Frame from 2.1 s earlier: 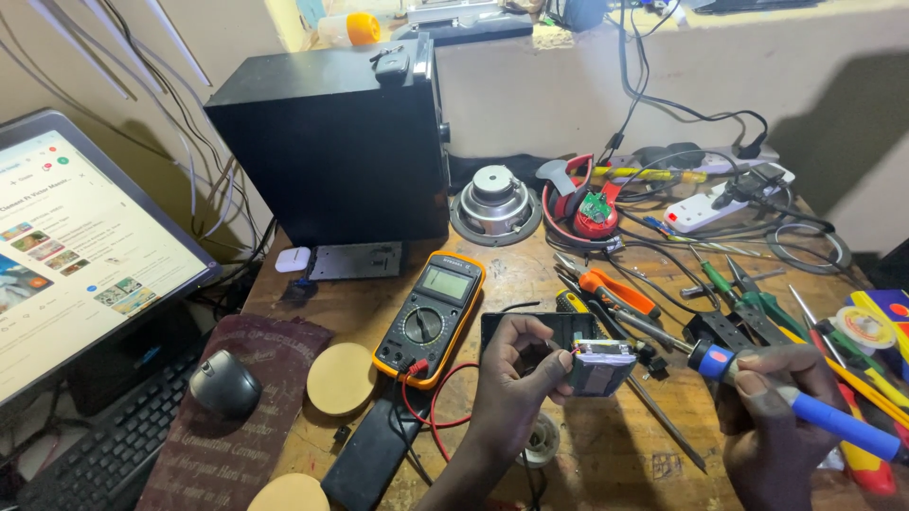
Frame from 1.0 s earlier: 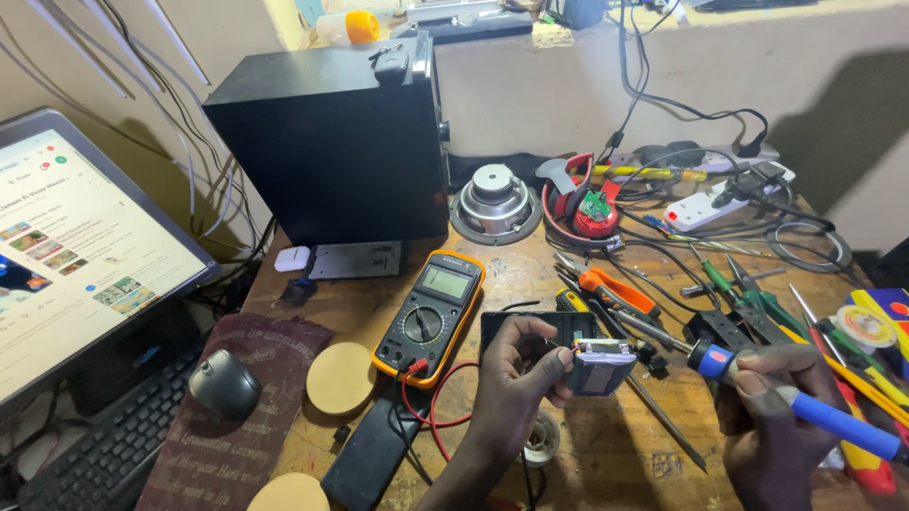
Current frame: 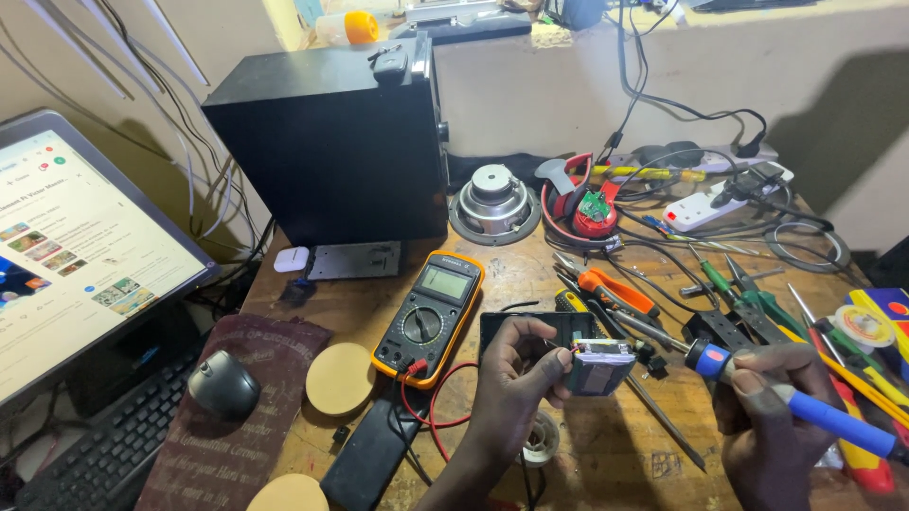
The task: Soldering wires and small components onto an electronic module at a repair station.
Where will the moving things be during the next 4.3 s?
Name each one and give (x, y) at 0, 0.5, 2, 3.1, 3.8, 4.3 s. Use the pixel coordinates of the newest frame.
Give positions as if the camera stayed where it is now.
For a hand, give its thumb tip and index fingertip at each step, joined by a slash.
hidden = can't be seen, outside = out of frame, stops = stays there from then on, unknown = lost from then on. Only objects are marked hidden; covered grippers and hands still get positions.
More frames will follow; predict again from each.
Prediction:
blue soldering iron: (743, 376) (745, 377) (748, 377) (715, 364) (668, 346) (666, 344)
left hand: (565, 353)/(554, 339) (567, 354)/(556, 340) (562, 349)/(555, 335) (543, 340)/(546, 336) (564, 367)/(564, 371) (580, 381)/(574, 324)
right hand: (739, 374)/(749, 374) (741, 376)/(749, 373) (748, 376)/(754, 374) (682, 381)/(721, 349) (617, 385)/(663, 330) (619, 382)/(664, 329)

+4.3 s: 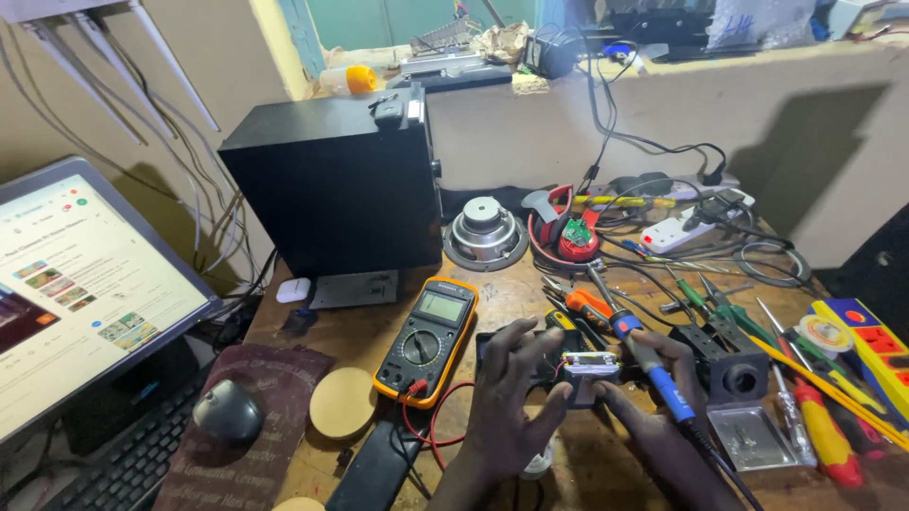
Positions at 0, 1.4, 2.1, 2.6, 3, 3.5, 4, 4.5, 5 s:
blue soldering iron: (642, 351) (661, 354) (629, 371) (617, 373) (624, 370) (672, 379) (725, 410) (713, 418) (713, 422)
green battery module with circuit board: (587, 379) (590, 386) (582, 376) (572, 371) stops
left hand: (565, 384)/(557, 333) (564, 384)/(564, 373) (558, 364)/(563, 353) (557, 374)/(565, 363) (561, 368)/(564, 360) (556, 371)/(562, 368) (560, 376)/(567, 364) (565, 379)/(566, 364) (567, 379)/(568, 363)
right hand: (602, 388)/(639, 337) (622, 382)/(655, 344) (580, 397)/(620, 365) (577, 399)/(604, 365) (594, 392)/(614, 360) (659, 382)/(673, 368) (729, 412)/(733, 404) (712, 418)/(715, 417) (712, 418)/(721, 421)

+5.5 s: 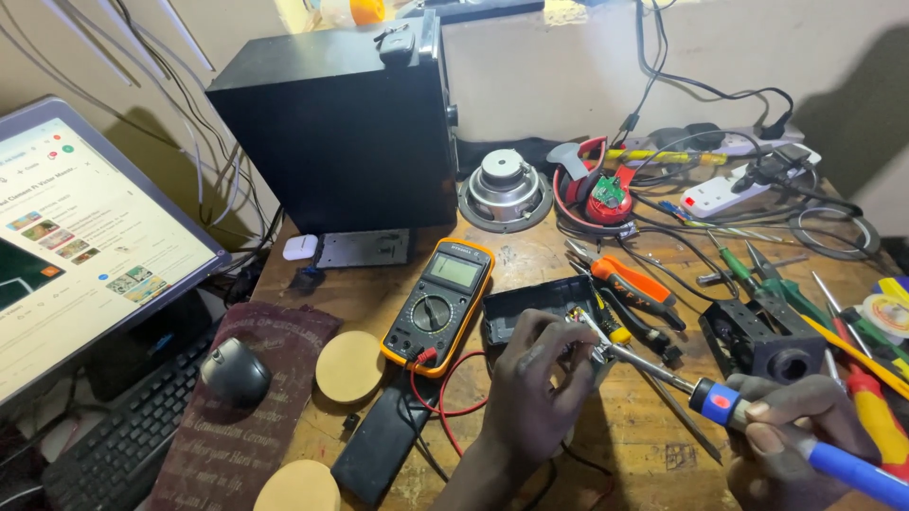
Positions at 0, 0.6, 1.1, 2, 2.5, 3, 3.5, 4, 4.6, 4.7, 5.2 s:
blue soldering iron: (754, 420) (761, 421) (749, 419) (768, 409) (758, 412) (760, 411) (769, 405) (725, 353) (644, 337) (643, 332) (642, 330)
left hand: (586, 354)/(593, 337) (591, 361)/(590, 349) (591, 366)/(587, 355) (577, 361)/(586, 347) (579, 363)/(589, 347) (587, 362)/(589, 343) (582, 357)/(593, 337) (575, 333)/(584, 325) (564, 329)/(590, 326) (576, 327)/(587, 322) (584, 321)/(591, 322)
right hand: (754, 417)/(760, 418) (764, 416)/(769, 418) (749, 421)/(756, 422) (780, 409)/(780, 403) (760, 416)/(770, 406) (764, 414)/(770, 405) (776, 409)/(781, 398) (711, 361)/(733, 338) (598, 368)/(641, 324) (601, 366)/(643, 320) (602, 364)/(640, 316)

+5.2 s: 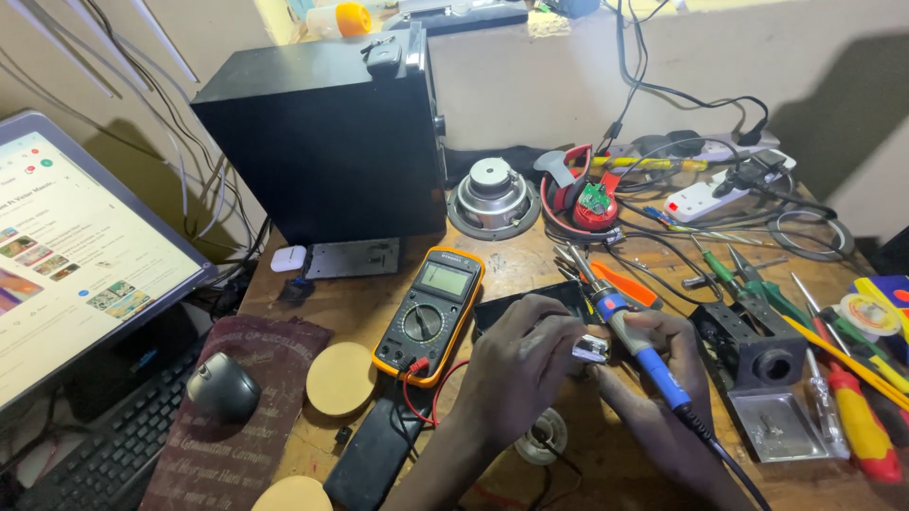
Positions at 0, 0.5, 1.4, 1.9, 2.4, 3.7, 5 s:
blue soldering iron: (629, 335) (630, 335) (636, 334) (660, 325) (693, 404) (700, 411) (752, 409)
green battery module with circuit board: (582, 355) (587, 353) (590, 347) (586, 332) stops
left hand: (573, 328)/(580, 329) (580, 346)/(582, 333) (579, 334)/(581, 323) (582, 323)/(578, 316) stops
right hand: (591, 370)/(627, 321) (593, 372)/(628, 322) (594, 368)/(636, 322) (626, 351)/(660, 315) (688, 406)/(705, 407) (705, 414)/(719, 413) (759, 414)/(781, 422)

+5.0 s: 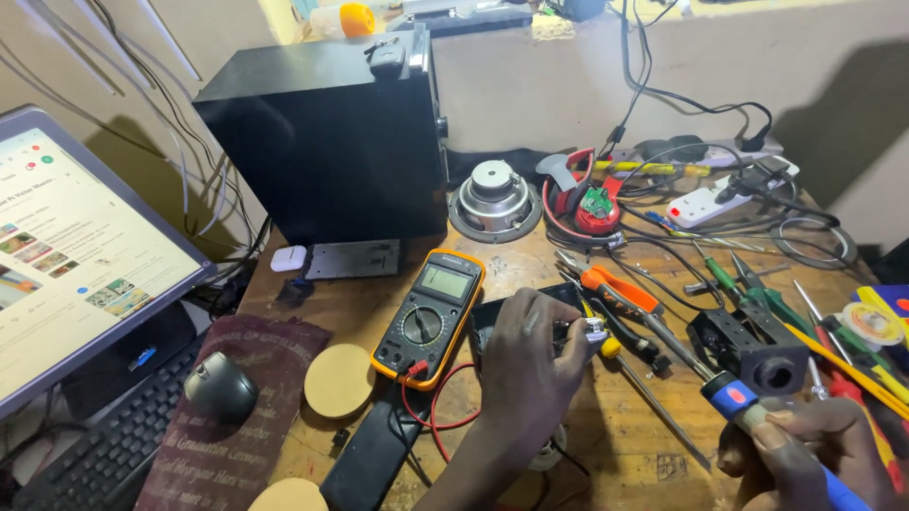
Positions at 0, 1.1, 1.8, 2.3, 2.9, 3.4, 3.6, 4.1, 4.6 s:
blue soldering iron: (753, 420) (753, 419) (758, 420) (760, 421) (749, 417) (718, 399) (723, 396) (849, 481) (847, 476)
green battery module with circuit board: (588, 335) (587, 336) (587, 335) (587, 335) (587, 335) (586, 335) (582, 338) (578, 349) (580, 352)
left hand: (579, 326)/(572, 323) (580, 326)/(575, 324) (571, 326)/(573, 324) (572, 325)/(574, 321) (575, 326)/(575, 324) (579, 331)/(577, 314) (559, 325)/(568, 302) (539, 319)/(558, 310) (533, 319)/(558, 315)
right hand: (760, 425)/(782, 434) (761, 422)/(779, 432) (768, 431)/(787, 434) (771, 427)/(792, 433) (758, 421)/(778, 435) (721, 404)/(734, 406) (725, 400)/(741, 400) (833, 474)/(887, 495) (838, 471)/(873, 486)

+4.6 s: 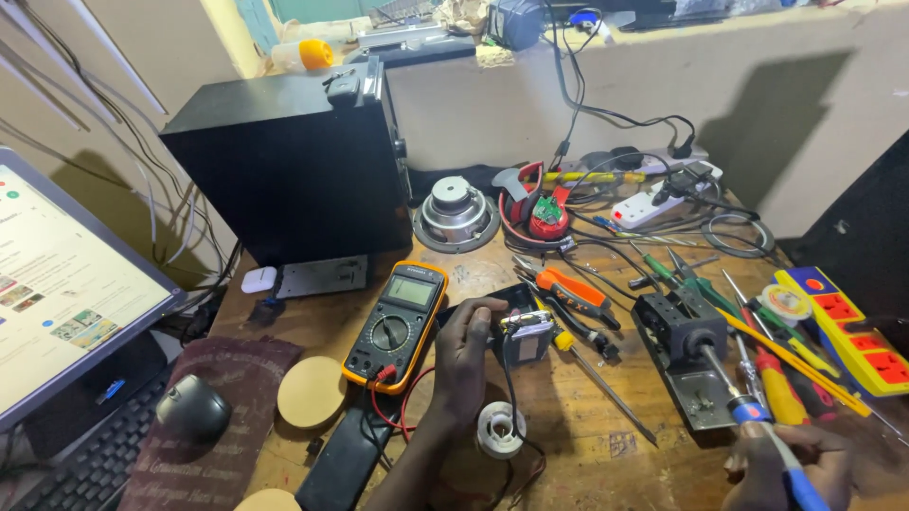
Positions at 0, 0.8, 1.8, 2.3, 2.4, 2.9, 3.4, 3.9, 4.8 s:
blue soldering iron: (760, 430) (729, 390) stops
green battery module with circuit board: (527, 338) (525, 337) (524, 349) (530, 351) (529, 357) (519, 349) (519, 356) (548, 331) (611, 318)
black plastic casing: (494, 315) (494, 315) (494, 315) (501, 334) (499, 340) (519, 374) (516, 379) (512, 380) (511, 385)
left hand: (484, 311)/(507, 307) (480, 325)/(506, 308) (516, 349)/(512, 304) (523, 348)/(511, 317) (526, 354)/(512, 327) (516, 342)/(505, 322) (511, 344)/(501, 324) (504, 340)/(493, 301) (489, 355)/(502, 340)
right hand: (750, 425)/(777, 435) (573, 353)/(574, 337) (534, 347)/(530, 327) (532, 351)/(536, 336) (531, 356)/(540, 341) (525, 355)/(527, 342) (518, 363)/(519, 352) (551, 342)/(538, 337) (637, 324)/(597, 305)

